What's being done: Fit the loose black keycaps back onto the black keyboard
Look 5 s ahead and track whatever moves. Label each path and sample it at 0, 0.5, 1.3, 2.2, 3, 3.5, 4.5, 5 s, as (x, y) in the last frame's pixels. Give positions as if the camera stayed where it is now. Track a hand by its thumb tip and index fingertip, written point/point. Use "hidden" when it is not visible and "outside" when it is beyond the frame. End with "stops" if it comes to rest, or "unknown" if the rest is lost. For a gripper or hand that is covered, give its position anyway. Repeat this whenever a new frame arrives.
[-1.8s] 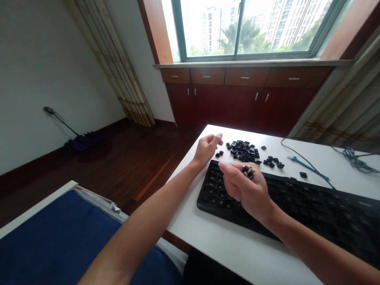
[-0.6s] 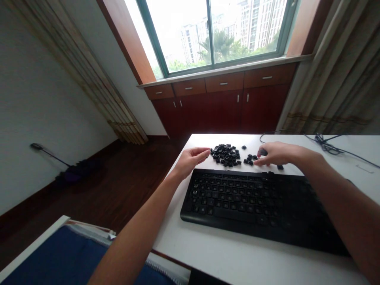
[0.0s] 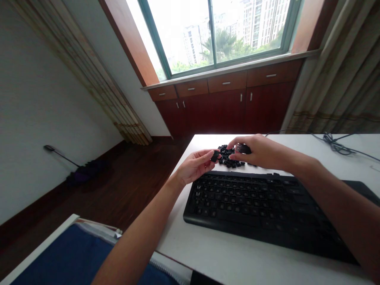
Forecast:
black multi-bit screwdriver: (242, 149) (235, 152) (237, 158) (248, 158) (250, 155) (224, 155) (213, 156) (214, 156)
left hand: (214, 154)/(218, 152) (219, 158)/(222, 155) (202, 191)/(210, 186) (205, 194)/(207, 186) (202, 202)/(209, 197) (202, 201)/(208, 197) (202, 200)/(209, 196) (202, 200)/(210, 200)
right hand: (232, 157)/(228, 150) (225, 160)/(221, 155) (227, 166)/(225, 161) (245, 167)/(245, 165) (241, 166)/(249, 164) (206, 163)/(225, 168) (190, 152)/(209, 166) (190, 152)/(209, 166)

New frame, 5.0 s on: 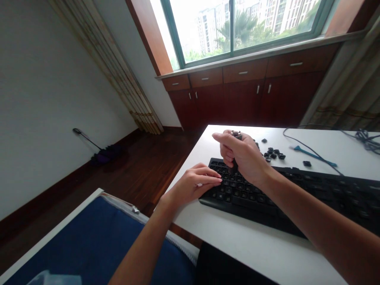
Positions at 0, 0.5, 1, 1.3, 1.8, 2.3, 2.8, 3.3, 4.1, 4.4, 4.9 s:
black multi-bit screwdriver: (237, 140) (228, 150) (227, 148) (273, 129) (270, 149) (265, 143) (257, 146) (250, 149) (242, 159) (243, 163) (241, 169)
left hand: (216, 185)/(225, 185) (202, 166)/(206, 161) (205, 170)/(209, 166) (216, 188)/(225, 187) (222, 197)/(230, 190) (236, 188)/(240, 182) (243, 203)/(240, 184) (231, 153)/(233, 146) (229, 163)/(233, 156) (225, 167)/(233, 159) (227, 167)/(234, 159)
right hand: (213, 135)/(231, 150) (202, 144)/(219, 167) (206, 140)/(221, 162) (254, 138)/(269, 142) (270, 163)/(269, 158) (260, 155)/(256, 150) (252, 155)/(247, 151) (243, 155)/(237, 152) (235, 167)/(235, 166) (235, 168)/(234, 167) (235, 171)/(233, 174)

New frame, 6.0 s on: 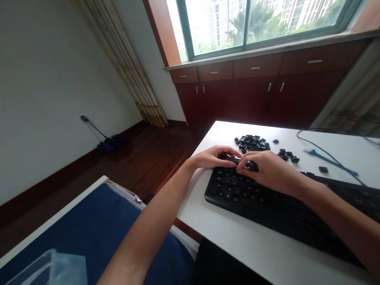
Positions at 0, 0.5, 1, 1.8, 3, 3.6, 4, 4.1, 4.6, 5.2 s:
black multi-bit screwdriver: (251, 166) (258, 156) (241, 148) (282, 138) (262, 164) (261, 168) (260, 169) (260, 168) (260, 171) (259, 172)
left hand: (236, 167)/(244, 158) (236, 159)/(240, 153) (230, 145)/(232, 139) (242, 174)/(245, 159) (241, 169)/(244, 162) (238, 172)/(244, 161) (238, 170)/(239, 164) (239, 184)/(240, 172) (250, 202)/(246, 182) (251, 200)/(246, 178)
right hand: (242, 170)/(238, 172) (239, 163)/(247, 165) (224, 137)/(239, 156) (272, 148)/(271, 146) (256, 172)/(249, 173) (254, 174)/(250, 172) (255, 174)/(251, 171) (256, 175)/(251, 168) (255, 175)/(249, 176) (255, 176)/(247, 175)

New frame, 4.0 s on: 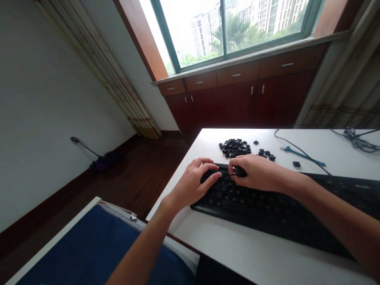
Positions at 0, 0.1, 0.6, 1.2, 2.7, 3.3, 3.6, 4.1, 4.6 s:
black multi-bit screwdriver: (239, 172) (239, 171) (239, 174) (238, 175) (238, 166) (234, 153) (236, 151) (286, 137) (271, 145)
left hand: (219, 176)/(220, 170) (219, 189)/(220, 178) (230, 206)/(227, 187) (232, 203)/(226, 183) (231, 203)/(227, 182) (232, 202)/(220, 178) (231, 202)/(225, 180) (232, 203)/(230, 181) (236, 152)/(238, 146)
right hand: (235, 177)/(232, 175) (236, 178)/(232, 172) (234, 179)/(230, 180) (234, 179)/(228, 179) (224, 175)/(233, 175) (213, 149)/(229, 170) (216, 142)/(232, 164) (271, 143)/(277, 145) (263, 155)/(261, 151)

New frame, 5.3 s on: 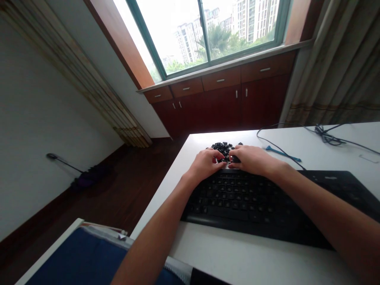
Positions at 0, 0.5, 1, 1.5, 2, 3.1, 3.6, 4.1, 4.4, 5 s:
black multi-bit screwdriver: (235, 158) (240, 157) (244, 150) (243, 148) (246, 148) (289, 142) (371, 151) outside outside outside
black keycap: hidden hidden (230, 159) (228, 158) (229, 160) (230, 164) (315, 178) hidden hidden hidden
left hand: (226, 164)/(224, 160) (229, 163)/(225, 161) (229, 162)/(230, 156) (229, 163)/(228, 156) (229, 167)/(229, 158) (230, 169)/(235, 162) (315, 183)/(322, 178) (329, 185)/(333, 186) (330, 184)/(334, 184) (329, 187)/(336, 190)
right hand: (230, 166)/(232, 161) (235, 165)/(236, 159) (233, 162)/(231, 157) (232, 162)/(231, 157) (237, 158)/(232, 156) (267, 152)/(266, 146) (342, 139)/(331, 138) (376, 129)/(363, 127) (372, 131)/(357, 129) (367, 132)/(349, 128)

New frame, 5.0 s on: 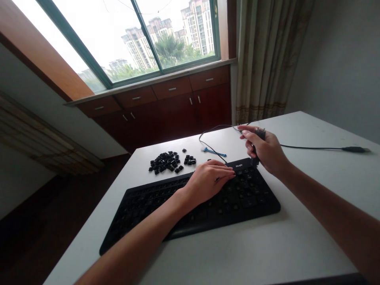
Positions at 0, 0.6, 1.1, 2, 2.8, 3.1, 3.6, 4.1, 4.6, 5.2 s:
black multi-bit screwdriver: (258, 142) (249, 143) (233, 151) (243, 145) (256, 147) (261, 145) (270, 149) (264, 144) (257, 153) (249, 167)
left hand: (233, 176)/(239, 177) (185, 172)/(189, 171) (154, 184)/(157, 183) (167, 196)/(171, 196) (170, 198)/(174, 197) (171, 198)/(175, 197) (170, 198)/(175, 197) (171, 198)/(175, 197) (173, 200)/(181, 191) (174, 201)/(182, 190)
right hand: (243, 132)/(238, 129) (235, 133)/(235, 144) (216, 142)/(232, 158) (229, 151)/(229, 150) (243, 156)/(242, 152) (246, 151)/(250, 152) (268, 161)/(264, 151) (258, 152)/(261, 151) (245, 168)/(245, 162) (237, 180)/(232, 174)

